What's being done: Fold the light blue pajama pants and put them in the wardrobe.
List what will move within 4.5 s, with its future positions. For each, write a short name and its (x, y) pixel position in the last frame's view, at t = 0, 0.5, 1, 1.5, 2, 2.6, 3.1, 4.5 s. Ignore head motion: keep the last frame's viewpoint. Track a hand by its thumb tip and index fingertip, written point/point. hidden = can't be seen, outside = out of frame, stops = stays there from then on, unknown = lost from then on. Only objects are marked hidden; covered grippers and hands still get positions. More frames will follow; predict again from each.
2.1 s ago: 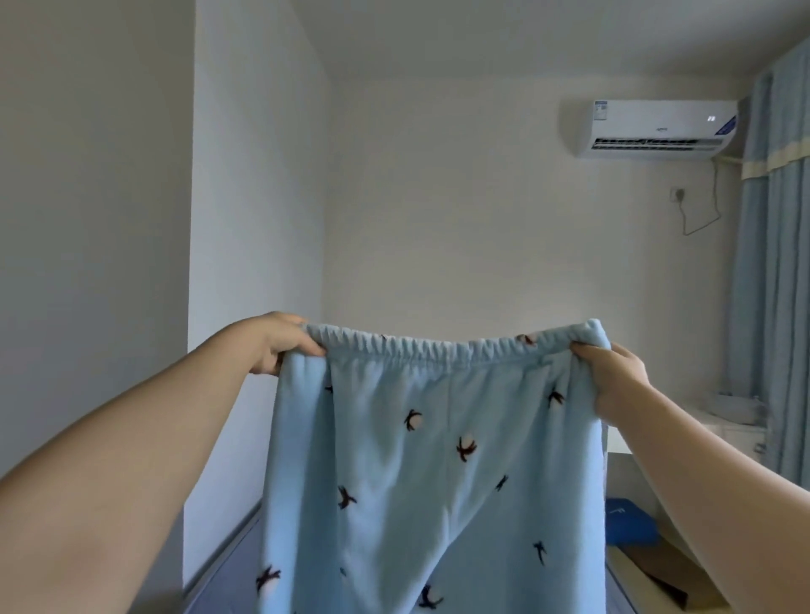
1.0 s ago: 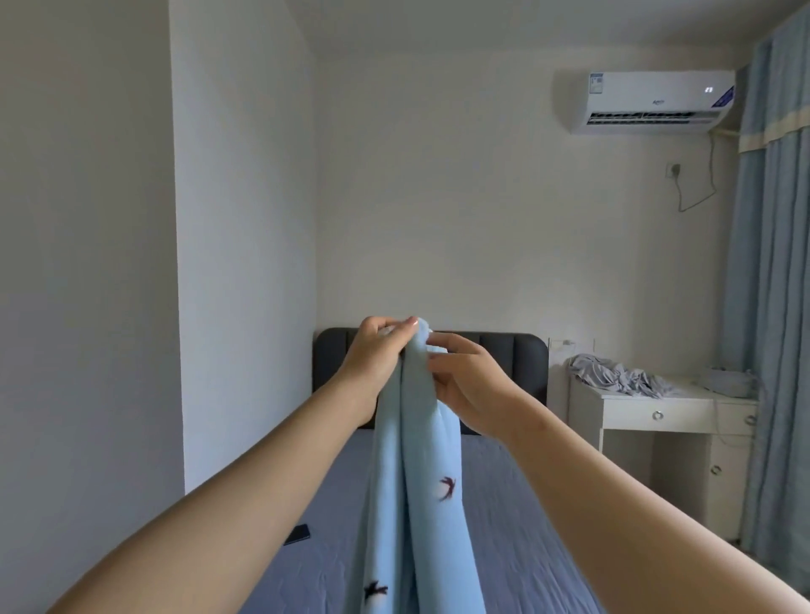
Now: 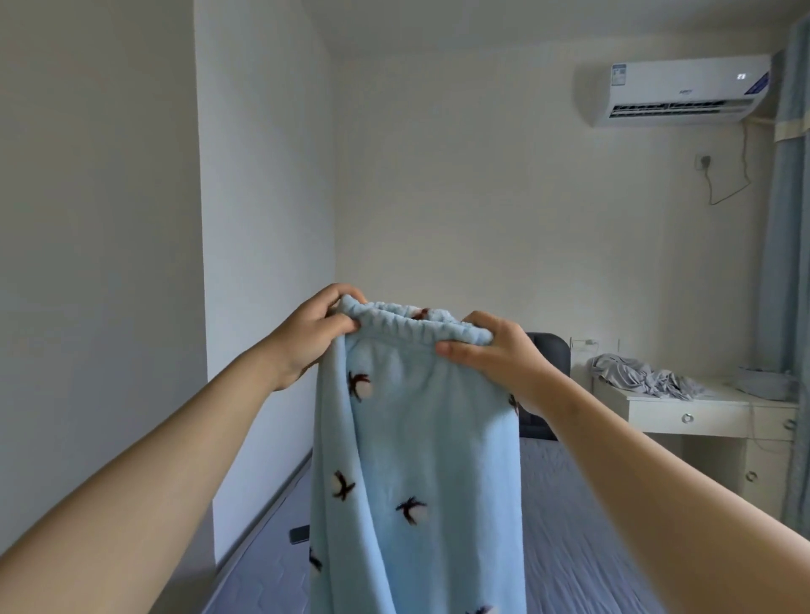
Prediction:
light blue patterned pajama pants: (420, 475) (397, 502) (387, 551) (371, 461) (356, 391) (350, 445) (304, 409) outside
left hand: (352, 320)/(368, 307) (373, 402)/(349, 380) (325, 441)/(336, 419) (334, 328)/(341, 316) (275, 203)/(275, 205) (289, 275)/(295, 289) (247, 230)/(251, 237) outside
right hand: (431, 347)/(449, 344) (450, 395)/(456, 364) (433, 463)/(435, 439) (413, 330)/(425, 326) (400, 216)/(412, 203) (394, 277)/(415, 289) (358, 261)/(380, 262) outside

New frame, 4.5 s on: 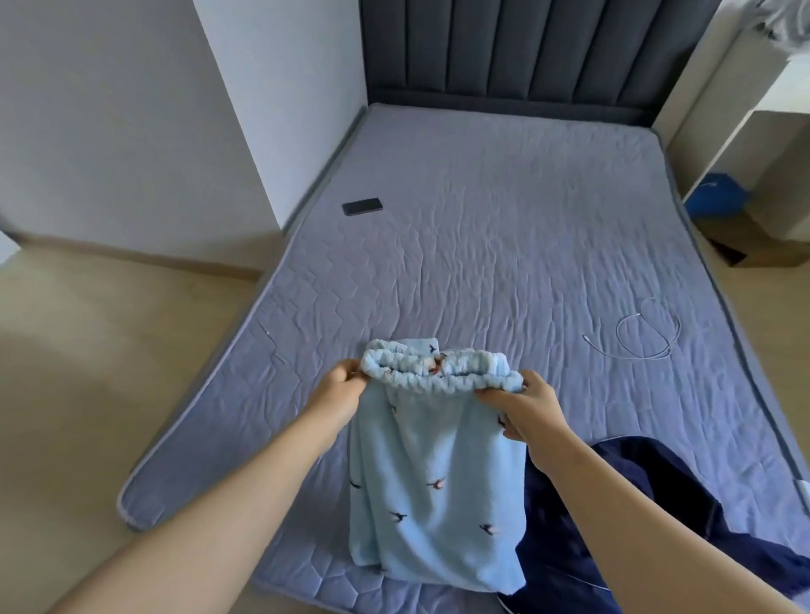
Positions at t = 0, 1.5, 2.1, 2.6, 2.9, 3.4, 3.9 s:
light blue patterned pajama pants: (437, 475) (427, 429) (407, 466) (397, 488) (407, 470) (408, 472) (411, 476)
left hand: (366, 370)/(374, 368) (408, 509)/(416, 507) (347, 538)/(355, 542) (357, 483)/(359, 476) (382, 435)/(391, 417) (402, 465)/(402, 439) (385, 471)/(378, 443)
right hand: (478, 394)/(504, 391) (463, 579)/(449, 527) (422, 539)/(417, 547) (435, 486)/(433, 483) (427, 451)/(435, 419) (413, 462)/(426, 438) (427, 482)/(446, 454)

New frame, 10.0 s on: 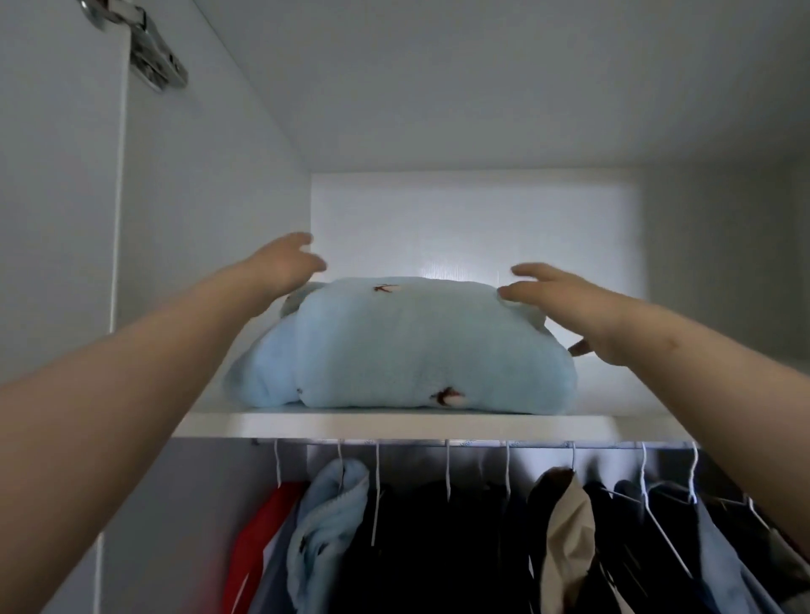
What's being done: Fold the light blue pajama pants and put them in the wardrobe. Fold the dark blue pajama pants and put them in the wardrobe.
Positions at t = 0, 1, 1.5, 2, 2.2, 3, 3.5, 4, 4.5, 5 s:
light blue patterned pajama pants: (411, 348) (334, 351) (327, 346) (246, 374) (246, 374) hidden hidden hidden hidden hidden
left hand: (329, 263)/(317, 236) (305, 307)/(309, 321) (288, 314)/(298, 326) (461, 443)/(479, 447) outside unknown
right hand: (495, 285)/(496, 268) (369, 325)/(377, 319) (377, 323)/(383, 311) (566, 485)/(538, 432) outside unknown

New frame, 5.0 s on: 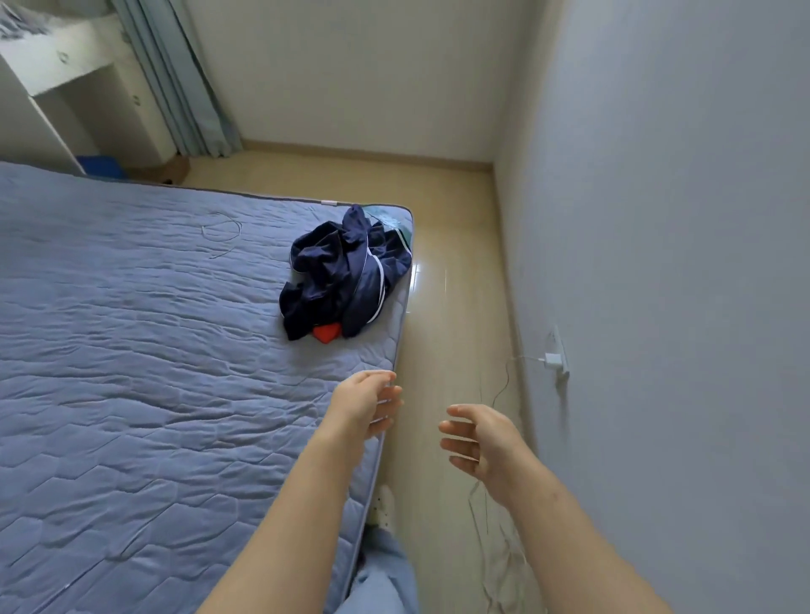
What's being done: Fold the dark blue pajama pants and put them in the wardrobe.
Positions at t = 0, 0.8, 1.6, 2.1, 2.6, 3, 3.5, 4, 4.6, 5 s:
dark blue pants with white stripes: (337, 270) (337, 270) (337, 270) (336, 265) (325, 245) (296, 226) (275, 230) (329, 239) (338, 236) (352, 236)
navy jacket with red panel: (367, 304) (367, 304) (367, 304) (367, 304) (370, 221) (360, 168) (383, 43) stops
left hand: (388, 378)/(398, 380) (335, 196)/(339, 198) (339, 258)/(319, 262) (336, 275)/(335, 280) (304, 235)/(304, 239) (261, 182)/(262, 178) (249, 154)/(249, 147) (316, 157)/(322, 168) (295, 196)/(296, 205) (341, 174)/(344, 167)
right hand: (452, 412)/(445, 414) (385, 209)/(387, 199) (366, 248)/(367, 252) (357, 261)/(363, 260) (331, 215)/(332, 211) (307, 155)/(310, 154) (280, 147)/(285, 168) (298, 186)/(298, 188) (317, 158)/(314, 165) (314, 170)/(312, 174)

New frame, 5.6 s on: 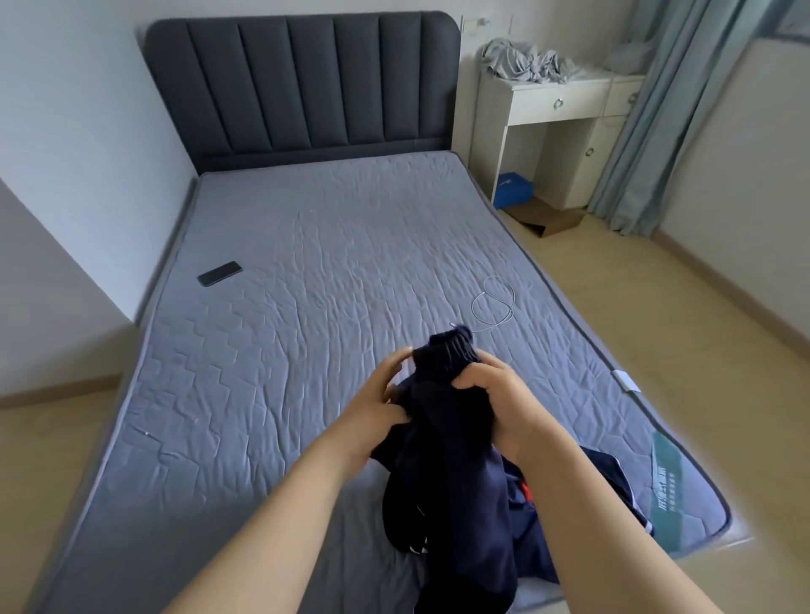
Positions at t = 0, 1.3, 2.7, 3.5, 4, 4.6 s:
dark blue pants with white stripes: (453, 481) (445, 436) (424, 453) (402, 450) (399, 459) (416, 447)
left hand: (415, 410)/(424, 354) (415, 358)/(381, 368) (414, 317)/(413, 323) (395, 363)/(392, 313) (378, 364)/(388, 346) (382, 345)/(367, 302)
right hand: (452, 384)/(435, 367) (500, 287)/(504, 307) (443, 350)/(441, 324) (417, 391)/(411, 339) (418, 390)/(463, 382) (427, 342)/(442, 334)

